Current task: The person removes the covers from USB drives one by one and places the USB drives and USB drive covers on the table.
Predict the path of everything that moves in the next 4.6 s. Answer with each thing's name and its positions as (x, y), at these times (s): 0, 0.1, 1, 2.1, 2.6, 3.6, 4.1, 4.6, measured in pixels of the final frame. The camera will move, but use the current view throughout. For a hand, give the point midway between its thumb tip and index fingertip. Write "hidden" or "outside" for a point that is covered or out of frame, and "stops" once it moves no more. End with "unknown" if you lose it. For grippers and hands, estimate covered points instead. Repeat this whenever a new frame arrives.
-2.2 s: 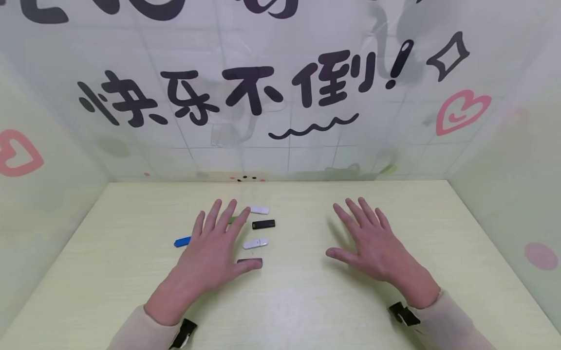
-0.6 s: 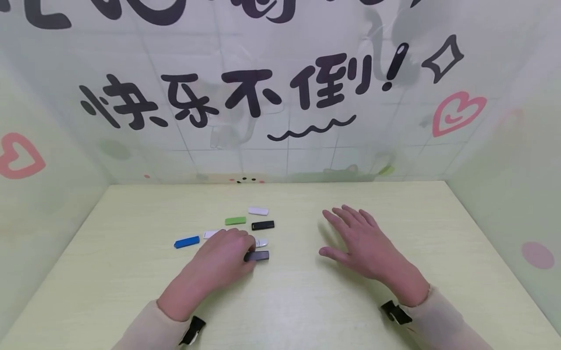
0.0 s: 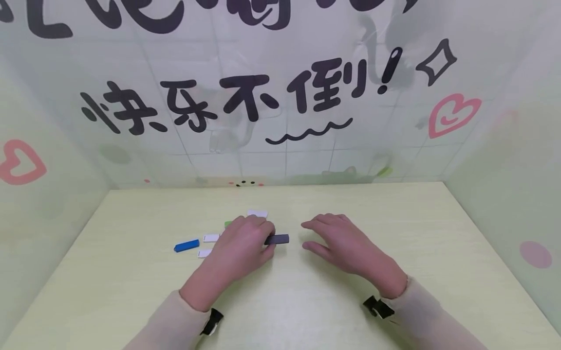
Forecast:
gray USB drive: (276, 239) (280, 238) (289, 237) stops
gray USB cap: (286, 238) (289, 237) (298, 235) stops
left hand: (262, 243) (266, 241) (280, 240) (286, 238) stops

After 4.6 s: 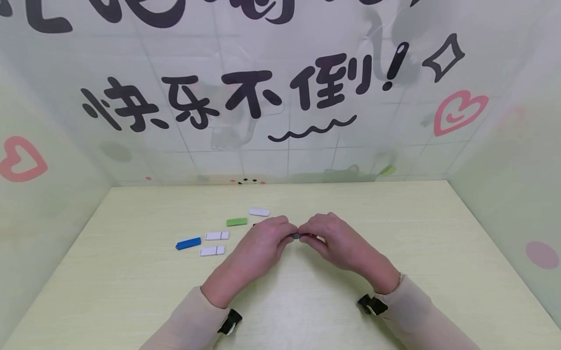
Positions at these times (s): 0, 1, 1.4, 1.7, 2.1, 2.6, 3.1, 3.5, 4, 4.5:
gray USB drive: (295, 235) (293, 234) (292, 233) (292, 234) (289, 228) (293, 216) (303, 206) (310, 207) stops
gray USB cap: (302, 235) (302, 233) (303, 232) (304, 233) (310, 229) (319, 227) (330, 231) stops
left hand: (289, 239) (288, 237) (288, 237) (286, 236) (283, 232) (285, 218) (293, 206) (299, 207) stops
right hand: (289, 240) (290, 237) (290, 238) (292, 237) (299, 234) (310, 232) (321, 233) stops

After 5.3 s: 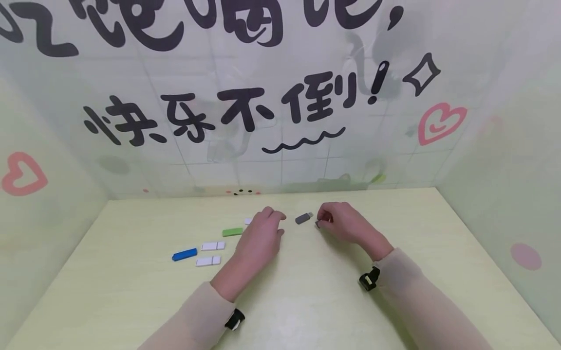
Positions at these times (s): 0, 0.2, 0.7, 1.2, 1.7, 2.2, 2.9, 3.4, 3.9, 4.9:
white USB drive: (249, 221) (249, 221) (249, 221) (249, 221) (249, 221) (249, 221) (249, 221) (258, 224) (258, 221) (266, 240)
white USB cap: (261, 222) (261, 222) (261, 222) (261, 222) (261, 222) (261, 222) (261, 222) (262, 225) (263, 221) (273, 238)
left hand: (275, 225) (266, 233) (250, 245) (244, 245) (238, 233) (238, 222) (246, 217) (245, 223) (242, 221) (257, 241)
right hand: (311, 223) (308, 223) (306, 220) (306, 220) (308, 219) (312, 221) (317, 240) (320, 250) (319, 249) (299, 242)

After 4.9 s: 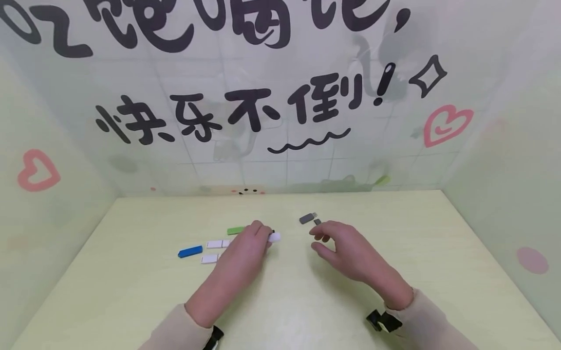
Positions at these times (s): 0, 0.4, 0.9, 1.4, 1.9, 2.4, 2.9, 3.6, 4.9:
white USB drive: (272, 237) (280, 249) (287, 252) (290, 244) (288, 239) (288, 239) (289, 240) (289, 242) (287, 237)
white USB cap: (278, 236) (286, 249) (293, 252) (296, 243) (295, 239) (295, 239) (296, 240) (297, 242) (310, 237)
left hand: (262, 240) (269, 251) (273, 254) (279, 246) (280, 241) (281, 241) (283, 244) (283, 245) (280, 238)
right hand: (303, 241) (289, 247) (282, 254) (285, 247) (286, 243) (284, 242) (285, 245) (285, 245) (302, 241)

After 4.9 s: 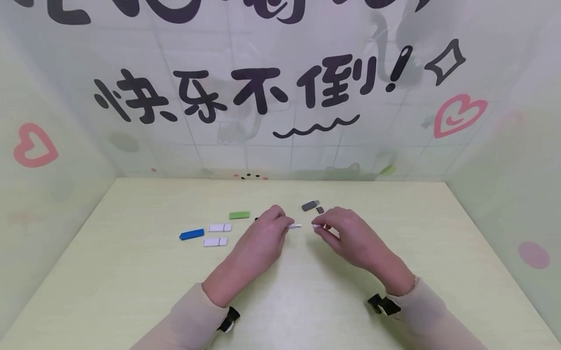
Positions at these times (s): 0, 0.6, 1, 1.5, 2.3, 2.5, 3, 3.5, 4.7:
white USB drive: (293, 226) (304, 216) (309, 213) (322, 213) stops
white USB cap: (316, 226) (336, 223) (340, 223) (344, 225) (345, 227) (346, 226) (346, 223) (340, 219) (333, 219)
left hand: (283, 226) (294, 217) (302, 213) (313, 215) (312, 217) (312, 218) (314, 217) (311, 214) (269, 229)
right hand: (306, 230) (326, 225) (331, 226) (335, 228) (336, 229) (336, 228) (337, 225) (331, 220) (326, 219)

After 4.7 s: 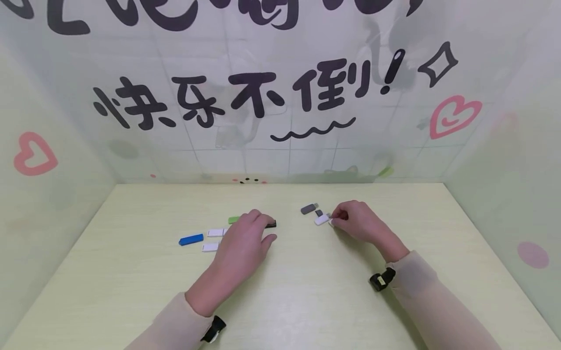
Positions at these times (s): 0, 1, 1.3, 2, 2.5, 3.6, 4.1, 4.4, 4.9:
black USB drive: (271, 225) (271, 225) (271, 225) (271, 225) (269, 222) (270, 216) (270, 217) (275, 219) (287, 227)
left hand: (267, 231) (248, 226) (248, 222) (254, 219) (257, 225) (258, 221) (258, 222) (262, 225) (274, 233)
right hand: (325, 221) (325, 219) (322, 221) (315, 234) (313, 237) (311, 235) (307, 230) (302, 226) (296, 227)

